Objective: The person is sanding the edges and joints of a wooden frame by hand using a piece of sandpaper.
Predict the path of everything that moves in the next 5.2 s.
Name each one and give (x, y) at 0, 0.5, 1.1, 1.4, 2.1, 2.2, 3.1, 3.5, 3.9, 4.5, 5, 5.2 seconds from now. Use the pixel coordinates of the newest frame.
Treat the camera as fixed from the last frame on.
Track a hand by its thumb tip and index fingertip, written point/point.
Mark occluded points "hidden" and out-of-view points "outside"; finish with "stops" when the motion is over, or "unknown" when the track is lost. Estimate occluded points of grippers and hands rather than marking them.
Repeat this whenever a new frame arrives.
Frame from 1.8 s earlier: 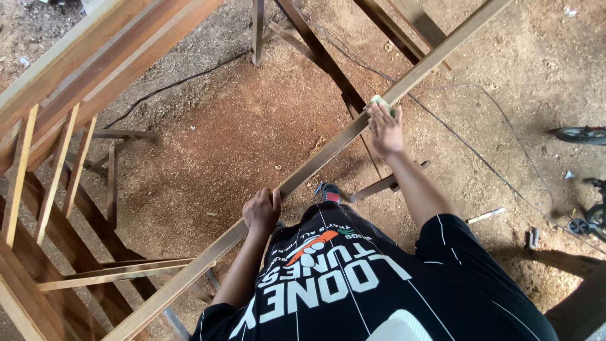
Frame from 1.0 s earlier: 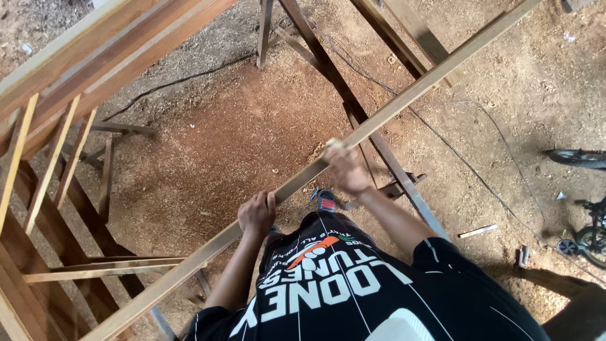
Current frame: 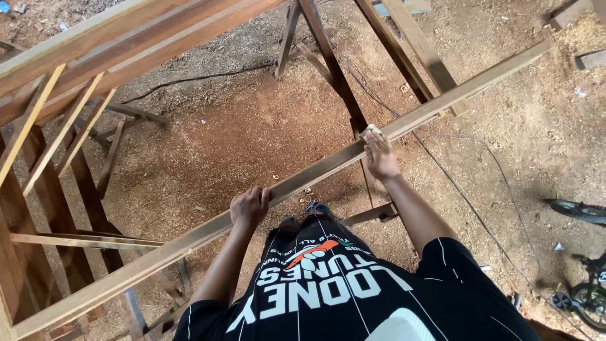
small piece of sandpaper: (371, 134) (351, 145) (346, 145) (357, 141) (366, 141) (352, 154) (392, 128) (371, 143) (376, 125) (397, 121) (402, 115) (403, 122)
left hand: (267, 190)/(259, 197) (266, 194)/(258, 199) (267, 193)/(260, 199) (281, 187)/(272, 180) (311, 161)/(304, 167) (311, 162)/(303, 168) (310, 161)/(304, 170) (311, 161)/(306, 172) (310, 161)/(305, 171) (322, 159)/(306, 165) stops
right hand: (371, 141)/(372, 138) (346, 156)/(345, 151) (343, 153)/(340, 153) (355, 152)/(350, 154) (363, 152)/(360, 147) (346, 163)/(344, 155) (384, 136)/(381, 129) (365, 143)/(362, 135) (382, 137)/(376, 130) (396, 126)/(388, 120) (414, 129)/(402, 119) (409, 132)/(391, 130)

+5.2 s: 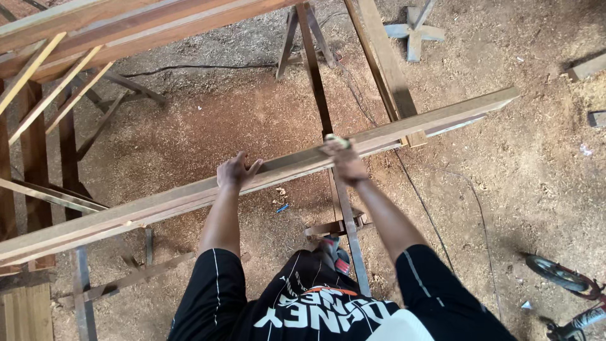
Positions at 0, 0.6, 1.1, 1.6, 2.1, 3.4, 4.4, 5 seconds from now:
small piece of sandpaper: (337, 142) (348, 138) (345, 136) (359, 128) (375, 121) (387, 136) (423, 107) (453, 113)
left hand: (261, 163)/(246, 162) (261, 163)/(248, 165) (257, 158)/(247, 161) (255, 158)/(246, 162) (261, 150)/(259, 152) (334, 133)/(326, 139) (377, 115)/(370, 120) (380, 116)/(376, 119)
right hand: (340, 153)/(327, 148) (349, 147)/(335, 143) (346, 144)/(340, 143) (354, 134)/(353, 128) (373, 127)/(366, 123) (389, 148)/(378, 148) (420, 119)/(415, 114) (460, 125)/(453, 119)

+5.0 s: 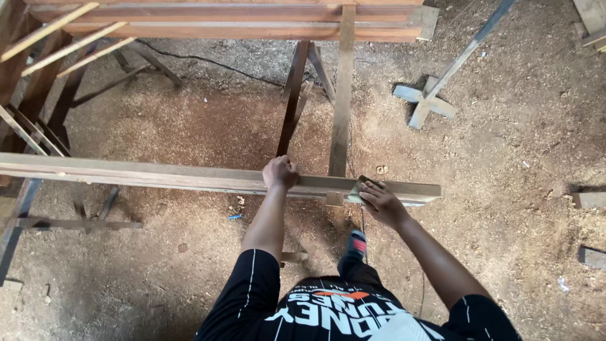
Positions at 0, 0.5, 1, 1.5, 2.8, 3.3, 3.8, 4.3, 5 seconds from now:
small piece of sandpaper: (363, 189) (352, 183) (335, 179) (342, 184) (341, 176) (378, 181) (349, 185) (326, 179) (326, 176)
right hand: (365, 204)/(361, 194) (355, 197)/(352, 186) (342, 190)/(336, 182) (347, 194)/(341, 182) (338, 192)/(334, 180) (376, 198)/(367, 185) (343, 196)/(343, 190) (331, 187)/(320, 180) (329, 190)/(321, 184)

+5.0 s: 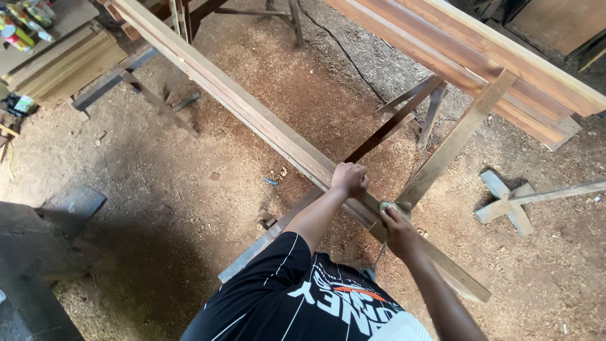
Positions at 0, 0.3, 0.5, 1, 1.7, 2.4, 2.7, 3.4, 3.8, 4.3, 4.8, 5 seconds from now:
small piece of sandpaper: (392, 208) (386, 203) (382, 198) (377, 197) (410, 223) (416, 228) (414, 229) (444, 250) (420, 233) (428, 239) (448, 254) (484, 288)
left hand: (365, 176)/(359, 178) (364, 176)/(360, 179) (366, 174)/(362, 176) (366, 174)/(363, 176) (367, 177)/(361, 179) (373, 176)/(367, 177) (383, 190)/(376, 175) (389, 195)/(372, 176) (390, 195)/(375, 180) (411, 217)/(391, 196) (415, 227)/(391, 203) (416, 231)/(390, 205)
right hand: (387, 222)/(382, 211) (385, 223)/(375, 208) (380, 216)/(367, 202) (375, 213)/(371, 197) (401, 238)/(393, 227) (406, 236)/(402, 224) (405, 241)/(398, 230) (443, 268)/(434, 254) (422, 247)/(413, 236) (421, 248)/(416, 238) (437, 264)/(435, 250) (469, 297)/(463, 283)

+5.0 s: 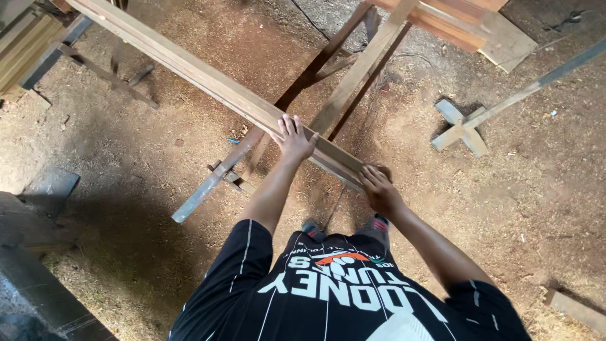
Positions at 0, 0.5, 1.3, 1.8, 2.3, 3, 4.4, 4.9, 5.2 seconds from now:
small piece of sandpaper: (378, 174) (379, 175) (387, 175) (398, 179) (395, 183) (375, 171) (511, 83) (535, 7) outside
left hand: (318, 134)/(295, 115) (333, 142)/(309, 128) (346, 146)/(321, 136) (345, 146)/(321, 136) (348, 147)/(323, 137) (345, 152)/(323, 139) (442, 106)/(438, 101) (463, 16)/(461, 10) outside
right hand: (365, 184)/(361, 173) (373, 188)/(366, 178) (385, 189)/(375, 179) (396, 194)/(390, 189) (396, 202)/(394, 194) (372, 181)/(366, 175) (519, 74)/(510, 81) outside/(536, 7) outside

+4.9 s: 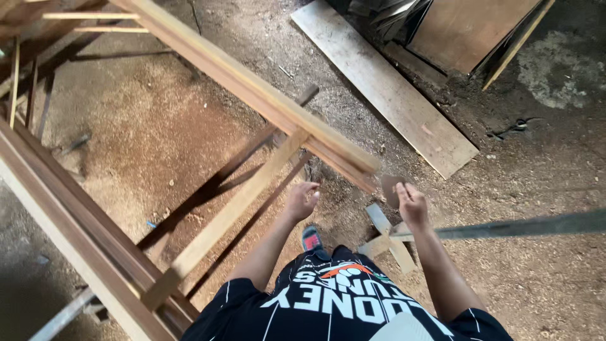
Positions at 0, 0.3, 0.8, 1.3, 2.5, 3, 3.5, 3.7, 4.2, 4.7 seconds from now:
small piece of sandpaper: (393, 190) (365, 158) (342, 129) (347, 130) (317, 94) (322, 86) (301, 92) (319, 112) (322, 96) (324, 103)
left hand: (316, 192)/(317, 184) (332, 161)/(326, 141) (334, 142)/(324, 129) (337, 140)/(322, 127) (356, 148)/(332, 158) (355, 147)/(347, 155) (350, 152)/(347, 161) (351, 151)/(345, 160) (351, 160)/(344, 169) (350, 160)/(348, 167)
right hand: (401, 184)/(395, 188) (367, 167)/(367, 160) (350, 139)/(342, 135) (359, 142)/(347, 136) (317, 100)/(323, 104) (320, 92)/(327, 94) (304, 100)/(306, 103) (327, 115)/(320, 122) (328, 94)/(328, 101) (333, 102)/(333, 106)

